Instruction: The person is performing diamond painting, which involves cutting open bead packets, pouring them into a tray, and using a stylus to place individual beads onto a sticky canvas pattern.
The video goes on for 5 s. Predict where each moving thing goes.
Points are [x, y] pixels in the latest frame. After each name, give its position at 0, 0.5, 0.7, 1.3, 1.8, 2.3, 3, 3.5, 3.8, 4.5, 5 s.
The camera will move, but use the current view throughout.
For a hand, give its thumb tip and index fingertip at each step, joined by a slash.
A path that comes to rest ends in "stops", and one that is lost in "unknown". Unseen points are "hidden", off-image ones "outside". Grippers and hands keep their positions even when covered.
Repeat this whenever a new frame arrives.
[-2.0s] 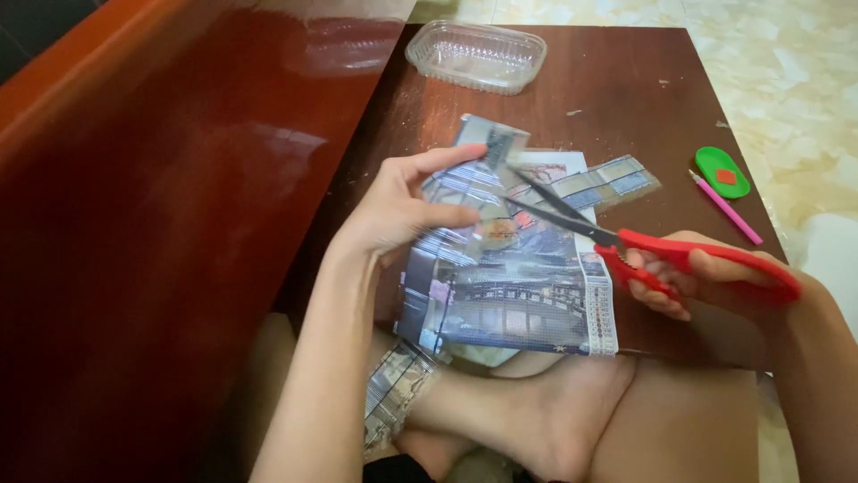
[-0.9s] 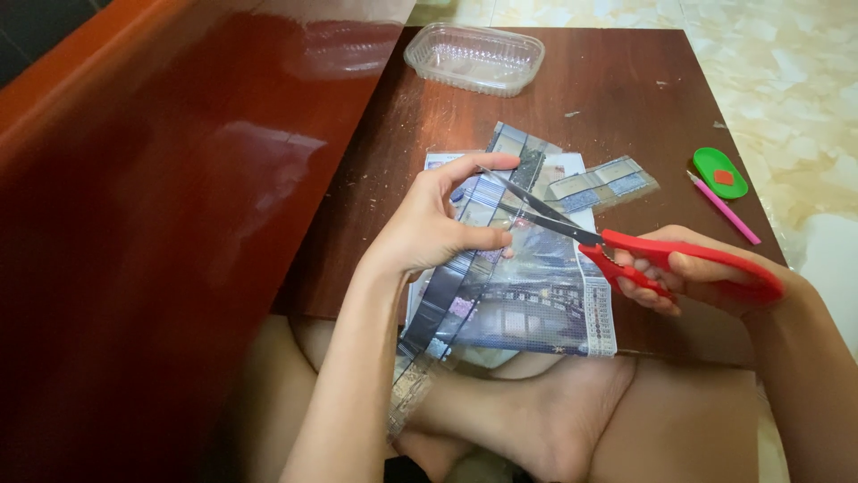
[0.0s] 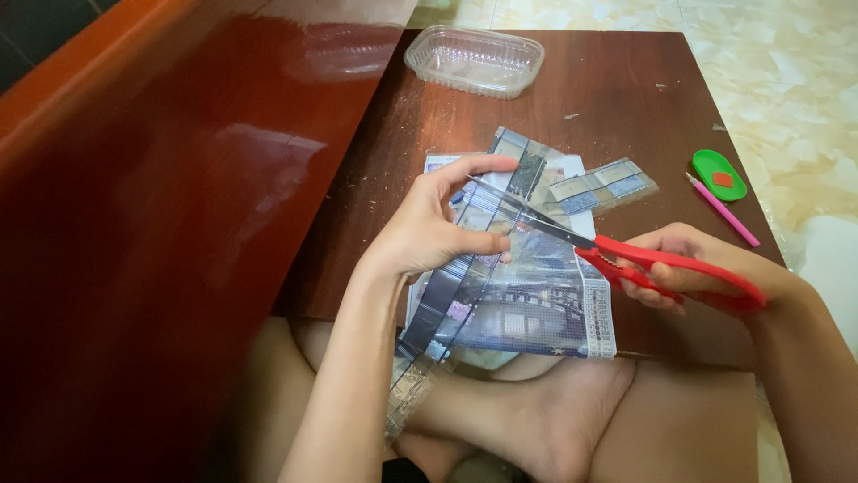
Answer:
red-handled scissors: [598, 248] [596, 251] [597, 252] [622, 254] [582, 174] [607, 142] [630, 261] [621, 260] [616, 263] stops
long strip of bead packets: [442, 301] [441, 302] [442, 300] [440, 297] [460, 311] [478, 329] [450, 329] [457, 334] stops
short strip of dark and grey bead packets: [520, 161] [518, 164] [521, 165] [507, 167] [472, 166] stops
left hand: [499, 255]/[515, 169] [495, 257]/[511, 161] [496, 255]/[513, 162] [494, 249]/[507, 151] [505, 206]/[511, 183] [527, 259]/[542, 186] [492, 250]/[493, 179] [506, 263]/[519, 190] [507, 269]/[522, 192] [504, 271]/[522, 196] [504, 271]/[522, 200]
right hand: [649, 271]/[637, 299] [638, 279]/[644, 299] [636, 289]/[651, 297] [667, 284]/[662, 306] [562, 232]/[574, 242] [565, 210]/[581, 209] [665, 277]/[667, 305] [658, 284]/[671, 309] [681, 278]/[668, 310] [674, 292]/[669, 312] [659, 301]/[672, 313]

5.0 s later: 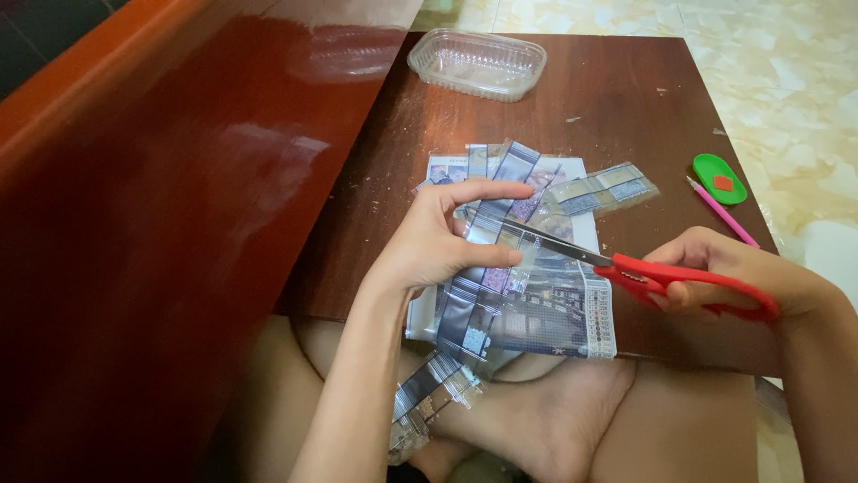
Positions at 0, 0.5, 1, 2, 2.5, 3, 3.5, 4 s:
red-handled scissors: [617, 267] [627, 270] [674, 211] [603, 117] [608, 113] [607, 100] stops
long strip of bead packets: [460, 335] [464, 339] [461, 329] [450, 341] [448, 341] [452, 335] [443, 342] [439, 343]
left hand: [509, 269]/[527, 198] [515, 274]/[529, 196] [503, 248]/[495, 190] [469, 255]/[465, 214] [463, 251]/[461, 211] [470, 245]/[461, 207] [474, 252]/[467, 213] [469, 231]/[471, 210]
right hand: [662, 300]/[675, 312] [662, 306]/[680, 318] [696, 246]/[708, 278] [622, 142]/[644, 147] [639, 136]/[641, 137] [543, 220]/[532, 220] [465, 220]/[479, 219] [485, 220]/[482, 226]

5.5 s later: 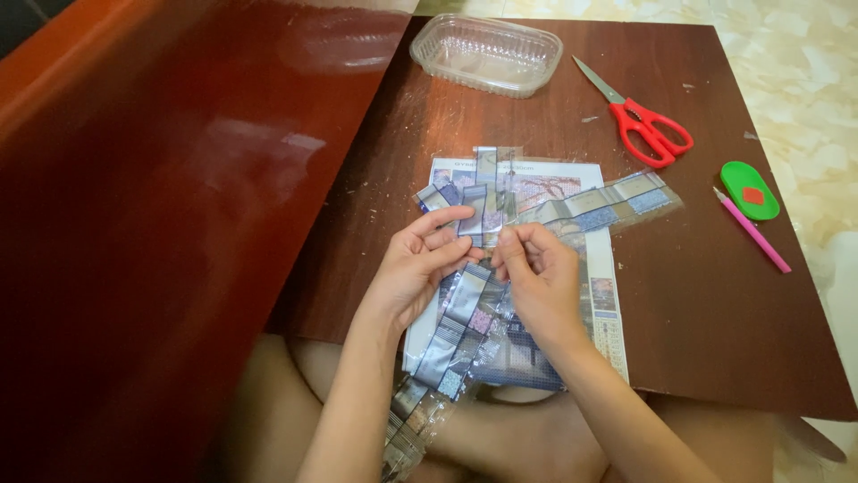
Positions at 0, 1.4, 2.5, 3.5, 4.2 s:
long strip of bead packets: [440, 365] [475, 400] stops
small lavender bead packet: [483, 221] [519, 241] [534, 271] [662, 244] [676, 240]
small dark blue bead packet: [436, 200] [436, 200] [436, 200] [440, 203] [522, 261]
left hand: [464, 243]/[465, 208] [500, 250]/[500, 234] [498, 259]/[499, 257] [435, 212]/[419, 204] [511, 229]/[507, 209]
right hand: [505, 230]/[494, 252] [560, 240]/[549, 246] [573, 255]/[555, 261] [640, 245]/[642, 236] [553, 225]/[532, 232]

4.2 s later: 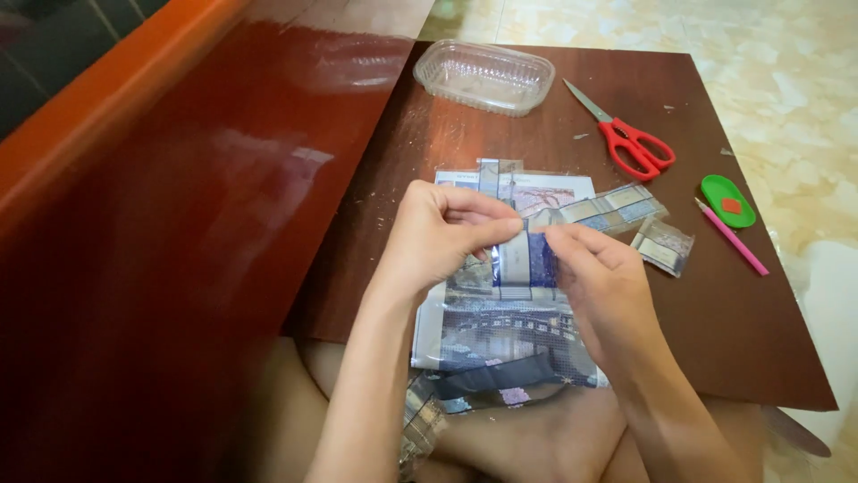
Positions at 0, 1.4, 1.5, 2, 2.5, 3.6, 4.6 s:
strip of orange and blue bead packets: [552, 220] [552, 220] [554, 227] [544, 219] [518, 170] [560, 166] [476, 240]
short strip of dark and grey bead packets: [499, 181] hidden hidden [528, 195] hidden [451, 218] hidden
small dark blue bead packet: [524, 262] [685, 276] [684, 277] [691, 286] stops
left hand: [512, 232]/[508, 213] [557, 244]/[523, 205] [552, 245]/[525, 217] [523, 213]/[542, 191] [406, 177]/[407, 167] [488, 212]/[461, 210] [482, 224]/[499, 207]
right hand: [552, 228]/[532, 235] [620, 267]/[616, 255] [621, 271]/[616, 259] [504, 254]/[552, 158] [570, 187]/[592, 172] [475, 254]/[511, 212] [482, 282]/[486, 197]

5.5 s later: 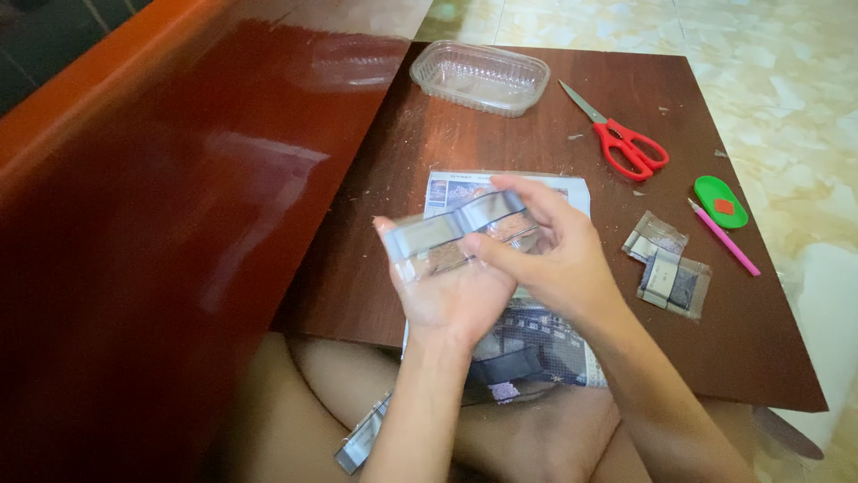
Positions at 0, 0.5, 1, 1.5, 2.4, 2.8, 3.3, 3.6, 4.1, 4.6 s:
long strip of bead packets: [480, 378] [480, 378] [480, 378] [480, 378] [480, 378] [480, 378] [480, 378] [480, 378] [480, 378] [445, 482]
strip of orange and blue bead packets: [466, 233] [519, 194] [489, 199] [541, 198] [497, 149] [499, 83] [478, 86] stops
left hand: [367, 212]/[469, 176] [558, 264]/[536, 215] [555, 238]/[525, 223] [524, 238]/[481, 175] [489, 162]/[469, 184] [484, 70]/[466, 103] [450, 157]/[450, 157] [397, 196]/[402, 196] [385, 364]/[369, 360] [450, 431]/[429, 422]
right hand: [465, 254]/[488, 174] [548, 183]/[551, 183] [525, 193]/[520, 201] [543, 200]/[569, 180] [540, 187]/[551, 183] [568, 188]/[568, 185] [576, 204]/[567, 205] [574, 222]/[575, 217] [554, 285]/[559, 281] [551, 280]/[556, 278]

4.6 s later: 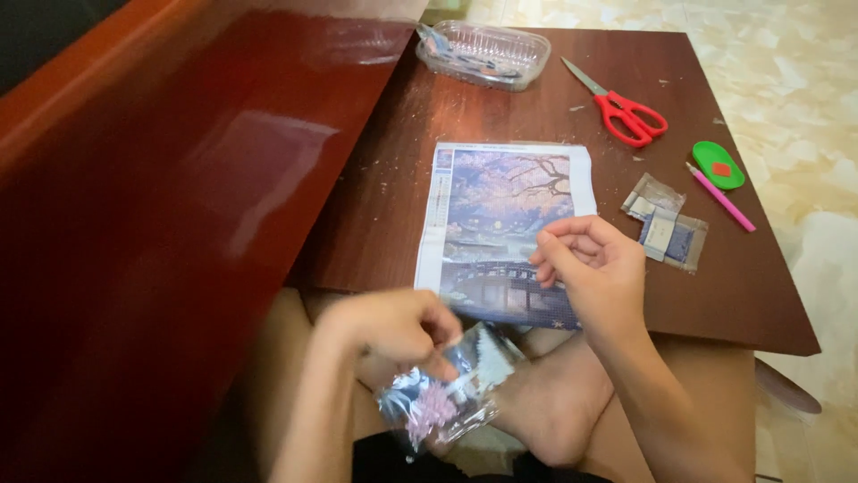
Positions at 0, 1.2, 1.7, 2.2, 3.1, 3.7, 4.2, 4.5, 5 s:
long strip of bead packets: [445, 386] [449, 58] [464, 49] stops
diamond painting canvas: [508, 233] [508, 233] [508, 233] [508, 233] [504, 237] [496, 246] [497, 243] stops
left hand: [451, 374]/[431, 367] [454, 64]/[442, 80] [422, 161]/[421, 164] [435, 186]/[410, 181] [460, 158]/[449, 143] [465, 166]/[460, 154] [465, 161]/[459, 148] [455, 147]/[454, 145] [470, 166]/[459, 152]
right hand: [543, 235]/[547, 234] [558, 180]/[549, 178] [554, 208]/[546, 199] [561, 205]/[549, 195] [538, 193]/[531, 178] [471, 153]/[470, 156] [473, 150]/[473, 155] [475, 149]/[473, 157] [479, 141]/[476, 144]

